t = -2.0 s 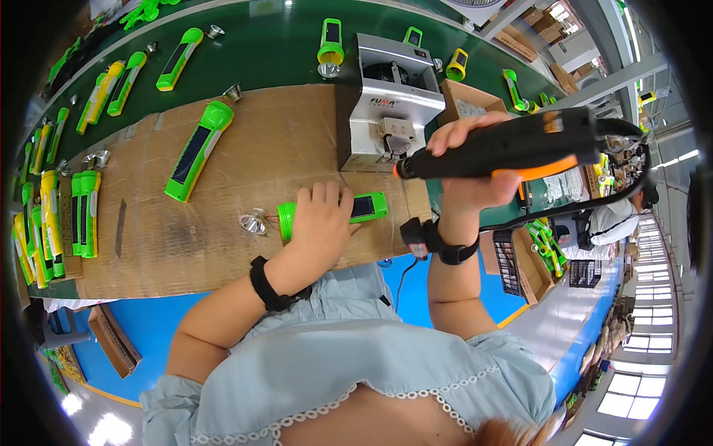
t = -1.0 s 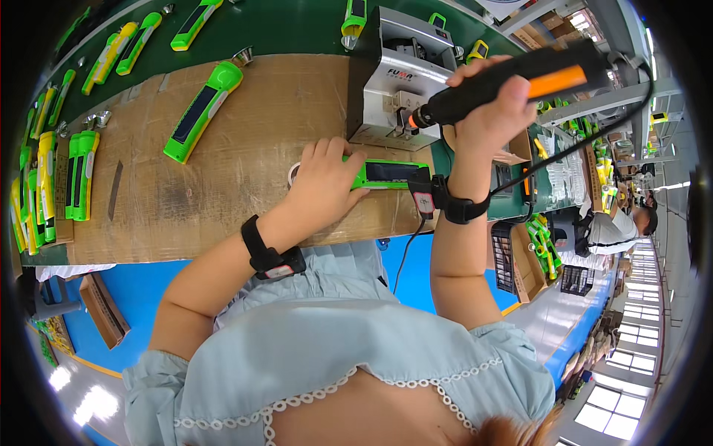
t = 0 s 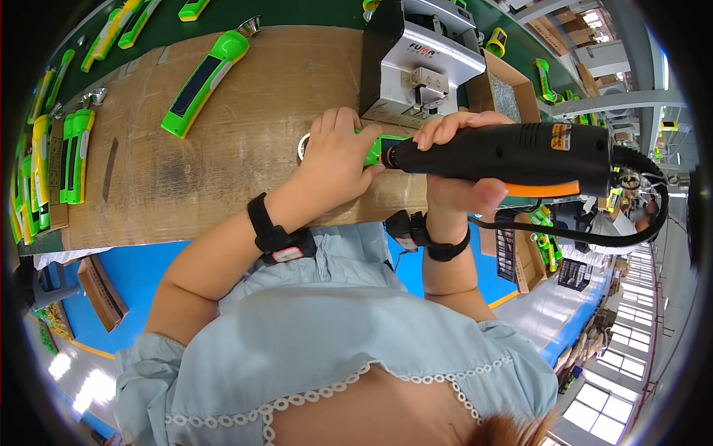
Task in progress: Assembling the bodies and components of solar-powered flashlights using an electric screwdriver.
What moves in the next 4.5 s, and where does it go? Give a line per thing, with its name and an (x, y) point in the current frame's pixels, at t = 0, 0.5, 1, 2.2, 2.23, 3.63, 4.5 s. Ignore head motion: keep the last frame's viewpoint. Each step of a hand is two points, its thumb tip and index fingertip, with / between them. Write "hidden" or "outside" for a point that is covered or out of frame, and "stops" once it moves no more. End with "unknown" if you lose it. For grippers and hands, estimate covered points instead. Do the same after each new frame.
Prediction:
black and orange electric screwdriver: (504, 157) (520, 145) (537, 57) (545, 117) (550, 121) (517, 85) (467, 68)
green solar flashlight: (377, 151) (386, 151) (401, 153) (404, 152) (406, 150) (397, 153) (387, 159)
left hand: (374, 168)/(380, 132) (367, 167)/(371, 132) (353, 165)/(368, 131) (377, 156)/(383, 136) (377, 153)/(384, 139) (369, 168)/(369, 132) (358, 169)/(364, 132)
right hand: (509, 201)/(467, 112) (519, 191)/(482, 106) (527, 46)/(508, 36) (551, 157)/(498, 81) (558, 165)/(503, 83) (509, 105)/(466, 62) (451, 86)/(431, 61)

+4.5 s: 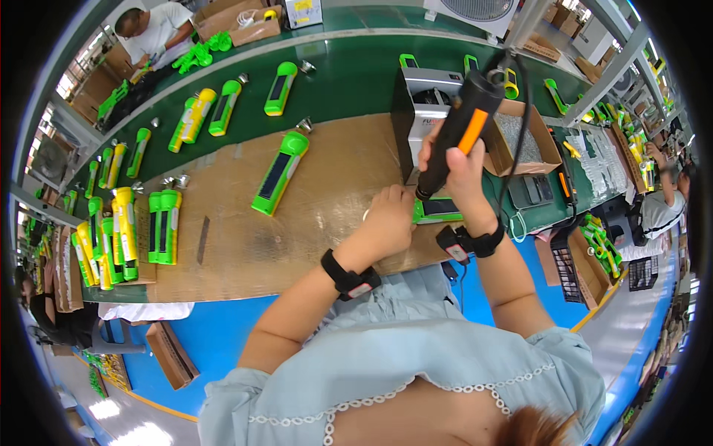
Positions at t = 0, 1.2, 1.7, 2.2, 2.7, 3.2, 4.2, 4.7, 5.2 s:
black and orange electric screwdriver: (459, 132) (538, 122) (527, 148) (530, 167) (511, 162) (523, 103) (512, 144) (495, 149) (537, 119)
green solar flashlight: (427, 210) (413, 88) stops
green solar flashlight: (280, 173) (367, 209) (397, 213) (408, 205) (407, 204) (410, 215) (409, 220) (409, 217) (423, 213)
left hand: (412, 226)/(411, 196) (335, 212)/(338, 180) (384, 231)/(383, 203) (398, 225)/(394, 198) (400, 224)/(395, 197) (396, 235)/(392, 208) (394, 240)/(392, 210) (395, 238)/(391, 209) (408, 230)/(409, 200)
right hand: (450, 149)/(438, 133) (545, 138)/(518, 99) (533, 169)/(495, 133) (534, 196)/(506, 153) (499, 185)/(483, 157) (499, 105)/(501, 92) (497, 168)/(481, 142) (470, 167)/(468, 150) (519, 140)/(507, 105)

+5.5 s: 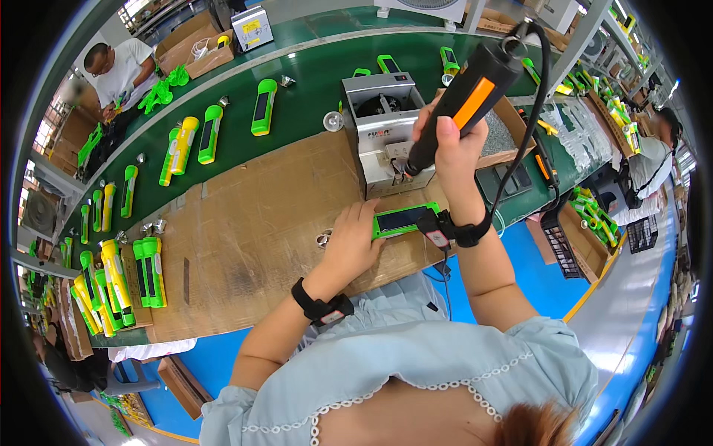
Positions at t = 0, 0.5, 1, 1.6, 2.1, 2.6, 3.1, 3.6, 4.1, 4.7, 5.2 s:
black and orange electric screwdriver: (465, 107) (472, 117) (459, 170) (434, 196) (454, 199) (453, 104) (443, 154) (405, 153) (388, 158) (442, 150) (469, 147)
green solar flashlight: (390, 223) (383, 223) (374, 225) (370, 228) (374, 224) (379, 225) (370, 227) (369, 229) (368, 232) (317, 109) (333, 94)
green solar flashlight: (209, 134) (209, 134) (209, 134) (209, 134) (209, 134) (209, 134) (209, 134) (209, 134) (209, 134) (209, 134) (235, 115)
left hand: (380, 238)/(377, 202) (381, 239)/(375, 201) (381, 235)/(373, 196) (381, 238)/(371, 191) (379, 233)/(373, 194) (372, 240)/(375, 206) (377, 242)/(367, 213) (378, 244)/(367, 214) (374, 246)/(364, 221) (336, 127)/(312, 121) (268, 124)/(244, 123)
right hand: (441, 117)/(432, 106) (457, 133)/(447, 103) (467, 198)/(430, 155) (419, 233)/(403, 179) (439, 249)/(429, 177) (446, 116)/(434, 96) (458, 184)/(418, 140) (399, 185)/(380, 154) (386, 185)/(370, 156) (445, 188)/(419, 144) (460, 177)/(446, 141)

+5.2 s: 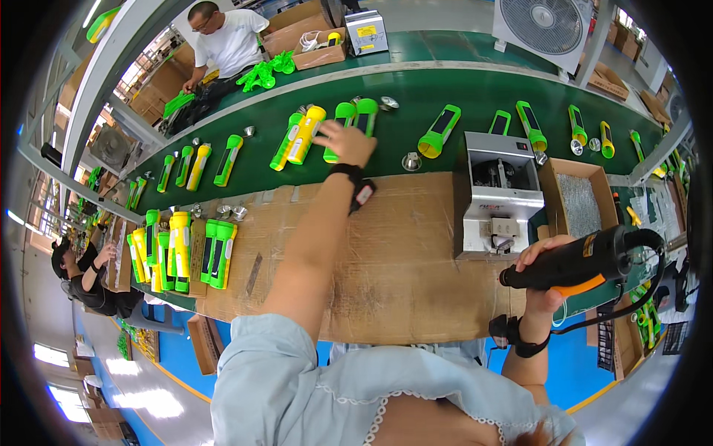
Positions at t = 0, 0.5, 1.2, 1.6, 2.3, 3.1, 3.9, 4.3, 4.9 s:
black and orange electric screwdriver: (568, 263) (601, 257) (549, 227) (569, 304) (564, 294) (600, 324) (573, 221) (567, 299) (544, 282)
green solar flashlight: (363, 125) (356, 222) (421, 308) (435, 291) stops
green solar flashlight: (340, 129) (329, 212) (318, 238) stops
left hand: (371, 142)/(346, 134) (346, 249)/(324, 225) (414, 309)/(419, 278) (448, 293)/(441, 266) (447, 296)/(442, 268) (493, 309)/(497, 300) (472, 216)/(462, 194) (423, 301)/(422, 272) (423, 299)/(424, 275)
right hand: (551, 299)/(549, 241) (591, 288)/(583, 217) (573, 248)/(541, 195) (573, 363)/(559, 268) (569, 357)/(557, 262) (615, 392)/(613, 302) (577, 258)/(543, 204) (578, 359)/(558, 265) (538, 319)/(520, 257)

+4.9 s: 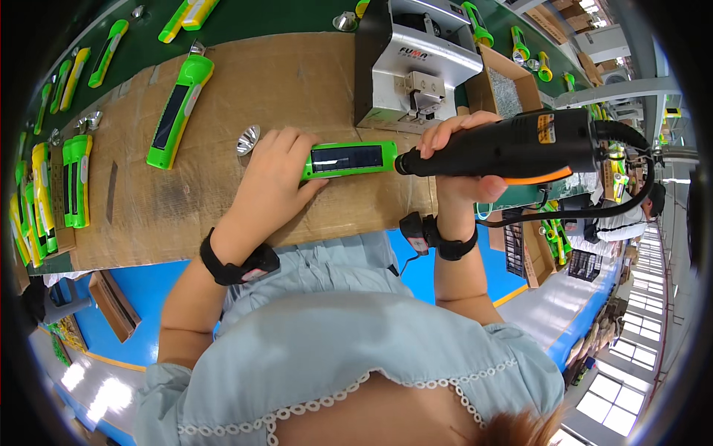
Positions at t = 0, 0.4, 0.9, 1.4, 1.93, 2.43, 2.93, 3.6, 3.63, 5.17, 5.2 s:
black and orange electric screwdriver: (504, 148) (561, 158) (548, 78) (537, 114) (511, 114) (566, 105) (547, 110) (542, 76) (540, 78) (583, 144) (587, 135)
green solar flashlight: (334, 161) (340, 164) (352, 166) (352, 165) (354, 163) (377, 162) (383, 160) (377, 160) (376, 162) (385, 161) (385, 161)
left hand: (320, 179)/(319, 144) (325, 183)/(329, 149) (333, 184)/(337, 150) (333, 182)/(337, 150) (335, 181)/(338, 147) (355, 181)/(363, 146) (363, 175)/(370, 125) (362, 178)/(366, 127) (361, 178)/(365, 127) (360, 179)/(367, 143) (359, 180)/(366, 145)
right hand: (505, 194)/(460, 118) (581, 208)/(543, 99) (553, 99)/(506, 58) (531, 150)/(490, 93) (497, 143)/(470, 102) (565, 138)/(527, 61) (557, 152)/(502, 81) (550, 98)/(505, 53) (551, 102)/(502, 57) (578, 198)/(538, 95) (583, 179)/(545, 85)

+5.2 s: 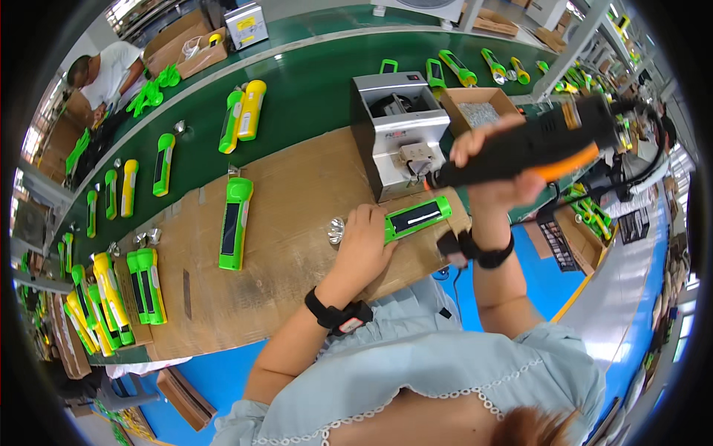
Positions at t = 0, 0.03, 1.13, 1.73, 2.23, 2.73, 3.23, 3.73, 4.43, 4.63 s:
black and orange electric screwdriver: (524, 145) (525, 136) (452, 144) (432, 143) (413, 153) (505, 174) (492, 156) (520, 120) (485, 123) (513, 130)
green solar flashlight: (403, 223) (403, 222) (396, 228) (394, 222) (405, 221) (322, 206) (328, 84) stops
yellow solar flashlight: (251, 109) (251, 109) (251, 109) (251, 109) (251, 109) (251, 109) (268, 97) (265, 171) (251, 176) (251, 176)
green and yellow solar flashlight: (231, 122) (231, 122) (231, 122) (231, 122) (231, 122) (231, 122) (245, 106) (283, 183) (295, 242) (308, 241)
left hand: (393, 242)/(388, 213) (392, 243)/(387, 215) (386, 244)/(381, 211) (386, 238)/(381, 210) (387, 239)/(383, 210) (337, 230)/(312, 220) (271, 121)/(243, 118) (278, 210)/(259, 206) (289, 276)/(297, 235) (295, 269)/(315, 233)
right hand: (529, 190)/(482, 126) (527, 174)/(486, 114) (443, 186)/(412, 143) (426, 164)/(407, 139) (422, 177)/(400, 147) (515, 218)/(460, 151) (484, 193)/(458, 143) (509, 150)/(486, 108) (502, 135)/(475, 108) (530, 142)/(494, 103)

